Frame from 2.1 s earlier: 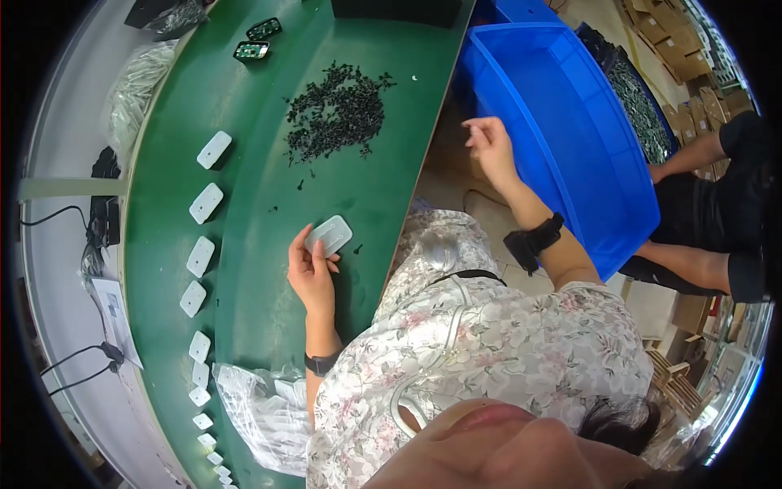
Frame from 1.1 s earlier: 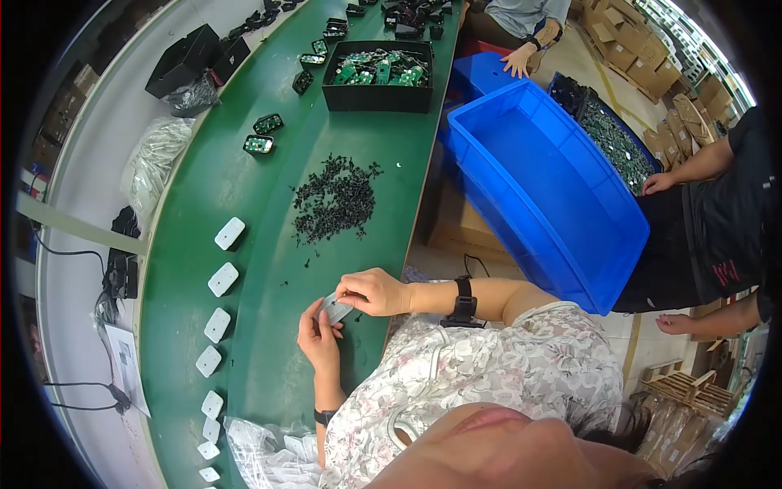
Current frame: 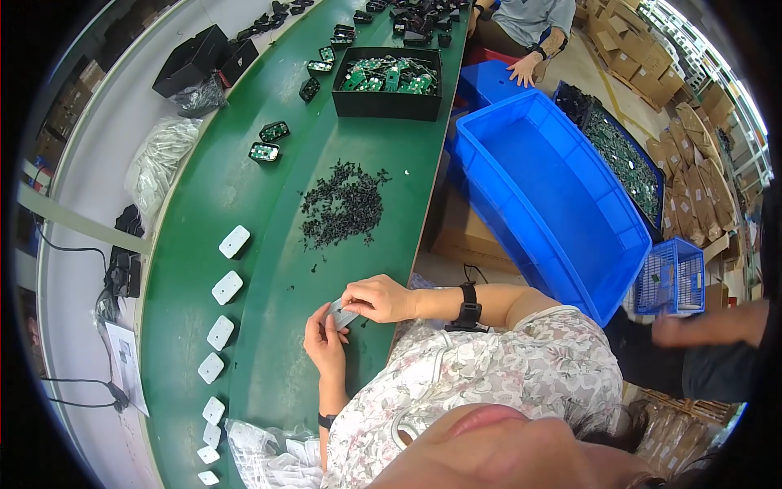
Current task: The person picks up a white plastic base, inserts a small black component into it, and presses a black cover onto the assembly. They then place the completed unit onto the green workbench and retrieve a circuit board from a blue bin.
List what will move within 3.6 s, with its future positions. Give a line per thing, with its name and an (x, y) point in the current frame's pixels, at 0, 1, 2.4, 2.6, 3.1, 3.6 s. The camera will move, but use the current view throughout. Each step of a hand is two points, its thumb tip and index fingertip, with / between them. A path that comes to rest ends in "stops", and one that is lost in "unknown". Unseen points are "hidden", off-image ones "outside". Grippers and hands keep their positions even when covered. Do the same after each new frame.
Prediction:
white plastic base: (342, 313) (326, 393) (328, 410) (332, 386) (312, 367) hidden
left hand: (329, 315)/(327, 304) (332, 403)/(311, 399) (324, 426)/(308, 425) (331, 404)/(318, 400) (318, 374)/(308, 374) (316, 375)/(300, 371)
right hand: (349, 308)/(351, 302) (334, 342)/(333, 342) (496, 259)/(490, 255) (464, 266)/(459, 259) (309, 359)/(302, 354) (303, 368)/(300, 362)

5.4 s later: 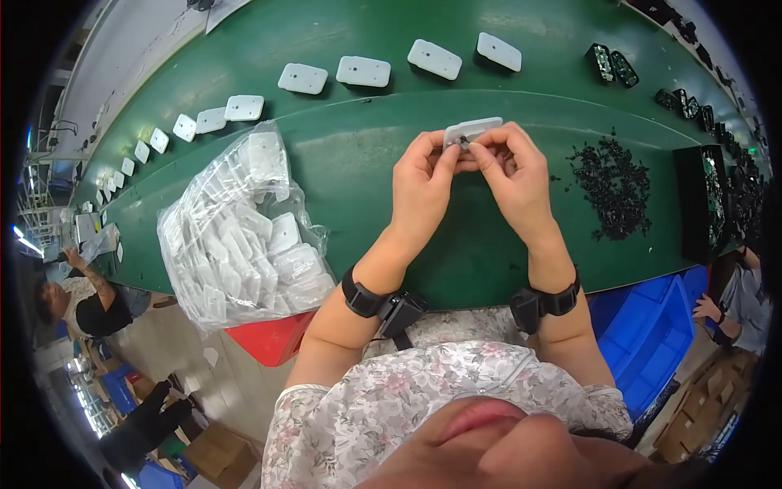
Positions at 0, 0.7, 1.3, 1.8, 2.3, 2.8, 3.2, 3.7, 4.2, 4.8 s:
white plastic base: (473, 131) (467, 133) (499, 145) (465, 133) (478, 128) (470, 134) (460, 197) (533, 313) (496, 218) (480, 214)
small black component: (464, 141) (460, 140) hidden hidden (487, 96) (477, 99) (500, 180) (516, 285) (454, 179) (454, 186)
left hand: (455, 145)/(462, 136) (463, 146)/(459, 146) (489, 146)/(481, 140) (456, 121)/(450, 103) (201, 366)/(192, 367) (365, 339)/(362, 338) (360, 315)/(353, 302) (507, 272)/(507, 275) (447, 173)/(449, 181) (446, 179)/(450, 188)
right hand: (476, 148)/(482, 146) (474, 143)/(479, 145) (506, 140)/(512, 139) (491, 119)/(491, 125) (488, 110)/(488, 117) (479, 117)/(478, 121) (473, 174)/(475, 168) (528, 314)/(533, 297) (592, 333)/(605, 335) (601, 300)/(618, 297)

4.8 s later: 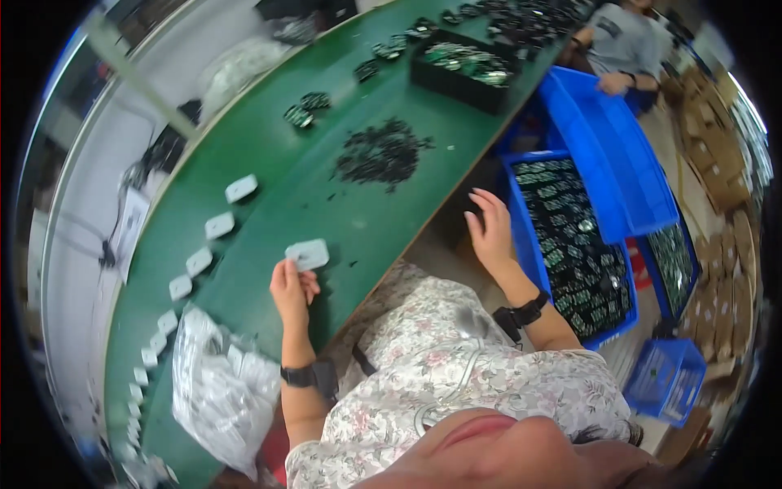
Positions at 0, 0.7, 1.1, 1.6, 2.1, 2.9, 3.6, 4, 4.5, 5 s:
white plastic base: (307, 256) (285, 269) (288, 275) stops
small black component: (301, 257) (291, 262) hidden hidden hidden (289, 278) stops
black cover with circuit board: (299, 117) (299, 117) (299, 117) (305, 104) (313, 215) (294, 179) (300, 181) (300, 182) (299, 186) (299, 202)
red plastic stool: (276, 458) (276, 458) (276, 458) (276, 458) (276, 458) (276, 458) (311, 448) (309, 450) (320, 449) (341, 455)
left hand: (290, 257)/(300, 260) (274, 256)/(277, 255) (284, 263)/(257, 259) (322, 256)/(281, 244) (306, 262)/(276, 249) (325, 400)/(311, 400) (306, 435)/(299, 438) (316, 432)/(301, 437) (320, 448)/(304, 453) (336, 473)/(322, 477)
right hand: (473, 213)/(478, 196) (358, 160)/(353, 146) (312, 138)/(310, 125) (299, 112)/(295, 98) (321, 210)/(303, 204) (296, 184)/(284, 170) (303, 178)/(294, 167) (302, 178)/(294, 167) (303, 181)/(294, 170) (301, 197)/(291, 187)

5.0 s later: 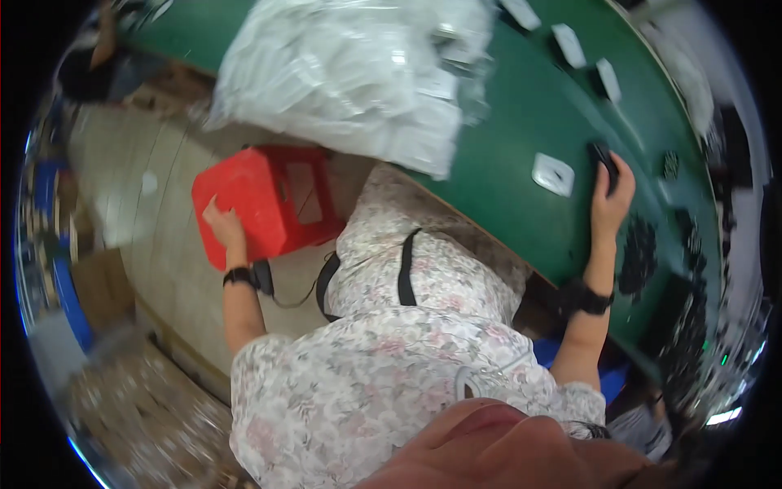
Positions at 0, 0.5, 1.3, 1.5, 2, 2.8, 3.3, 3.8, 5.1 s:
white plastic base: (552, 175) (547, 165) hidden hidden hidden (618, 112) (613, 96) stops
black cover with circuit board: (605, 166) (596, 158) (542, 165) (546, 166) (561, 149) (612, 120) (602, 101) stops
red plastic stool: (254, 208) (277, 198) (277, 198) (277, 198) (277, 198) hidden hidden hidden hidden
left hand: (227, 206)/(216, 193) (517, 171)/(543, 136) (487, 159)/(527, 145) (488, 163)/(526, 149) (535, 159)/(538, 135) (563, 182)/(561, 170) (565, 180)/(564, 164) (432, 87)/(432, 81) (256, 140)/(253, 121)
right hand: (605, 165)/(614, 152) (587, 166)/(597, 147) (539, 181)/(542, 158) (540, 182)/(541, 158) (568, 158)/(573, 134) (613, 104)/(609, 97) (603, 176)/(609, 174) (608, 156)/(610, 154) (592, 158)/(590, 149)

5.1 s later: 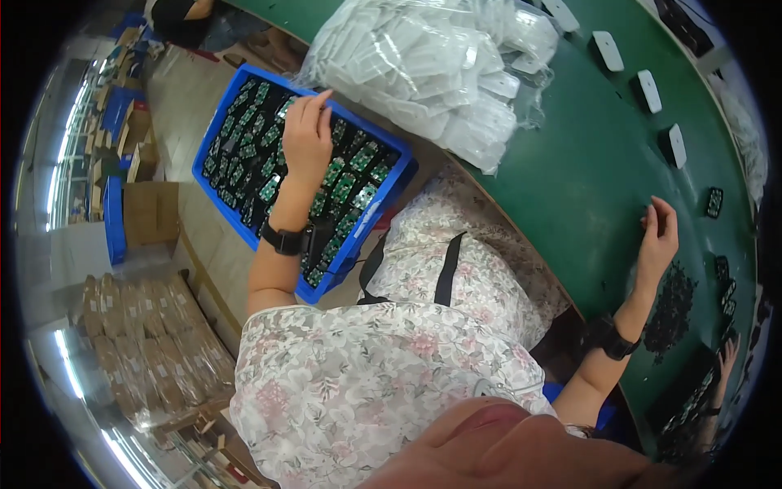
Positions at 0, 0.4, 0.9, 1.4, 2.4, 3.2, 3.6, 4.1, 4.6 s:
white plastic base: hidden hidden hidden (642, 211) (646, 207) (640, 214) (615, 175) (616, 179) (609, 190)
small black component: hidden hidden (641, 200) (663, 215) (640, 206) (636, 210) (614, 165) (613, 178) (610, 192)
black cover with circuit board: (714, 203) (714, 203) (714, 203) (714, 203) (714, 203) (714, 203) (714, 203) (701, 193) (669, 219)
left hand: (335, 113)/(336, 95) (492, 79)/(508, 73) (481, 67)/(495, 50) (643, 203)/(652, 198) (633, 207)/(635, 204) (637, 206)/(635, 206) (616, 145)/(617, 150) (615, 197)/(620, 154) (590, 181)/(620, 169)
right hand: (653, 207)/(653, 198) (646, 203)/(649, 191) (650, 204)/(655, 191) (670, 221)/(681, 208) (645, 215)/(647, 220) (639, 218)/(646, 223) (709, 207)/(720, 192) (696, 201)/(706, 197) (665, 234)/(677, 215)

